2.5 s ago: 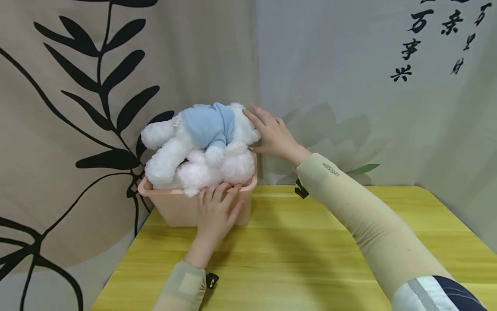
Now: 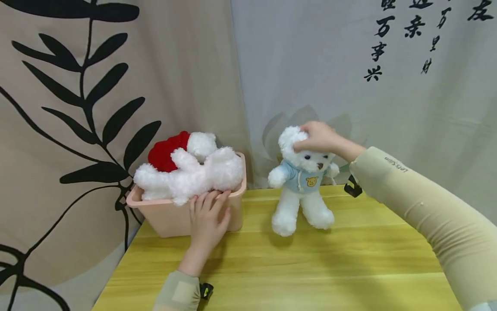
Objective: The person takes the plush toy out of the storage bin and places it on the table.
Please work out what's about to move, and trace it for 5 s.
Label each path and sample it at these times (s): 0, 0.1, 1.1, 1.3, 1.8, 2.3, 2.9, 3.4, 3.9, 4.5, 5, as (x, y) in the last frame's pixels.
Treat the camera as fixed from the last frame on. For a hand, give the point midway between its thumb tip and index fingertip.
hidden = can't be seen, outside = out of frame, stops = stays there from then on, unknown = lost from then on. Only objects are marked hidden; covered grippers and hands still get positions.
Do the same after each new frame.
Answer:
white teddy bear in blue hoodie: (304, 179) (301, 186) (290, 197) (288, 195) (276, 185) (273, 182) stops
pale pink plush toy: (196, 177) (196, 177) (196, 177) (196, 177) (196, 177) (196, 177) (196, 177) (193, 176) (191, 165) (241, 118) (265, 139)
right hand: (294, 146) (291, 153) (280, 179) (277, 173) (267, 168) (266, 166) (238, 162) (214, 164) (214, 144) (265, 91) (282, 111)

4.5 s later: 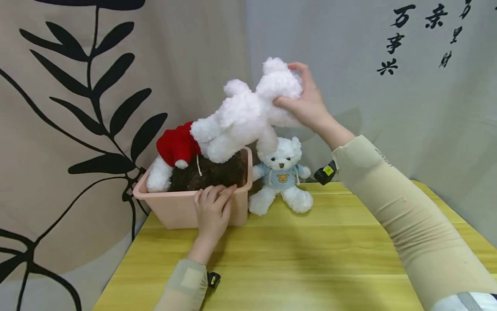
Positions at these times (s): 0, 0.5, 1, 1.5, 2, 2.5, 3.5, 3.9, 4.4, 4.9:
pale pink plush toy: (248, 112) (274, 134) (275, 144) (269, 140) (262, 147) (307, 95) (346, 176) (335, 178) (333, 172) (335, 169)
right hand: (275, 84) (292, 105) (302, 114) (294, 131) (279, 133) (334, 77) (340, 151) (324, 160) (323, 153) (328, 149)

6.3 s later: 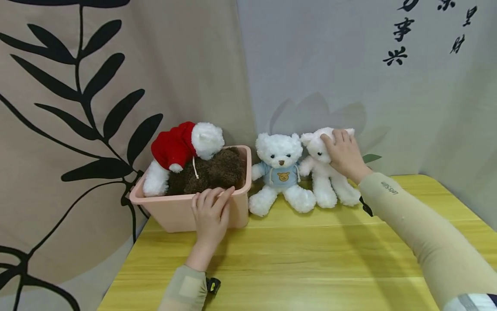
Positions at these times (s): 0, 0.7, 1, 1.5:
right hand: (322, 147) (322, 151) (311, 145) (238, 134)

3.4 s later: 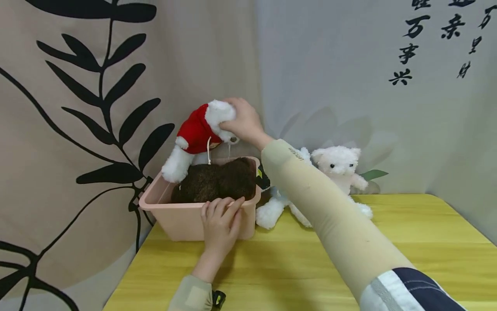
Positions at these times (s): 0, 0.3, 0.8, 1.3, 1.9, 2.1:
white teddy bear in red hoodie: (202, 132) (229, 114) (254, 139) (257, 150) (264, 146) (276, 133)
right hand: (219, 113) (243, 84) (248, 95) (254, 127) (264, 121) (276, 107)

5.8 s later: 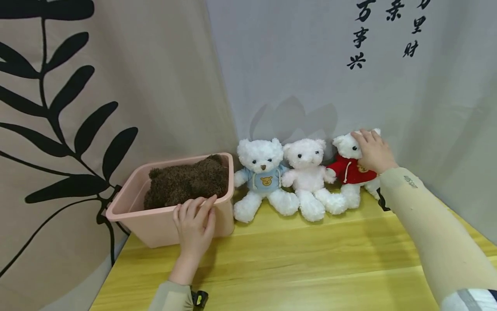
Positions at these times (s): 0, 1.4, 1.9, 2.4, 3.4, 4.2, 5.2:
dark brown teddy bear: (187, 183) (187, 183) (184, 185) (184, 186) (179, 153) (206, 164) (206, 167)
right hand: (351, 146) (205, 173) (198, 185) (200, 176) (182, 102) (204, 118) (210, 144)

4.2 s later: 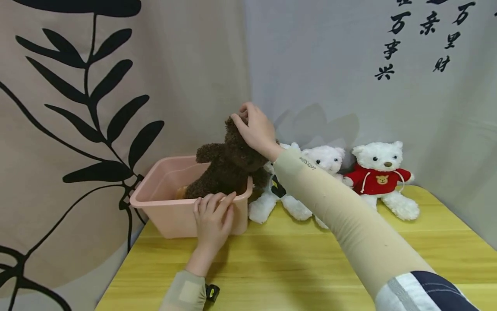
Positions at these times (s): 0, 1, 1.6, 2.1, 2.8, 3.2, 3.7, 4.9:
dark brown teddy bear: (229, 162) (229, 164) (258, 122) (290, 153) (287, 225) (286, 226) (287, 225) (287, 214)
right hand: (230, 117) (234, 142) (260, 92) (291, 121) (280, 201) (274, 207) (280, 202) (288, 193)

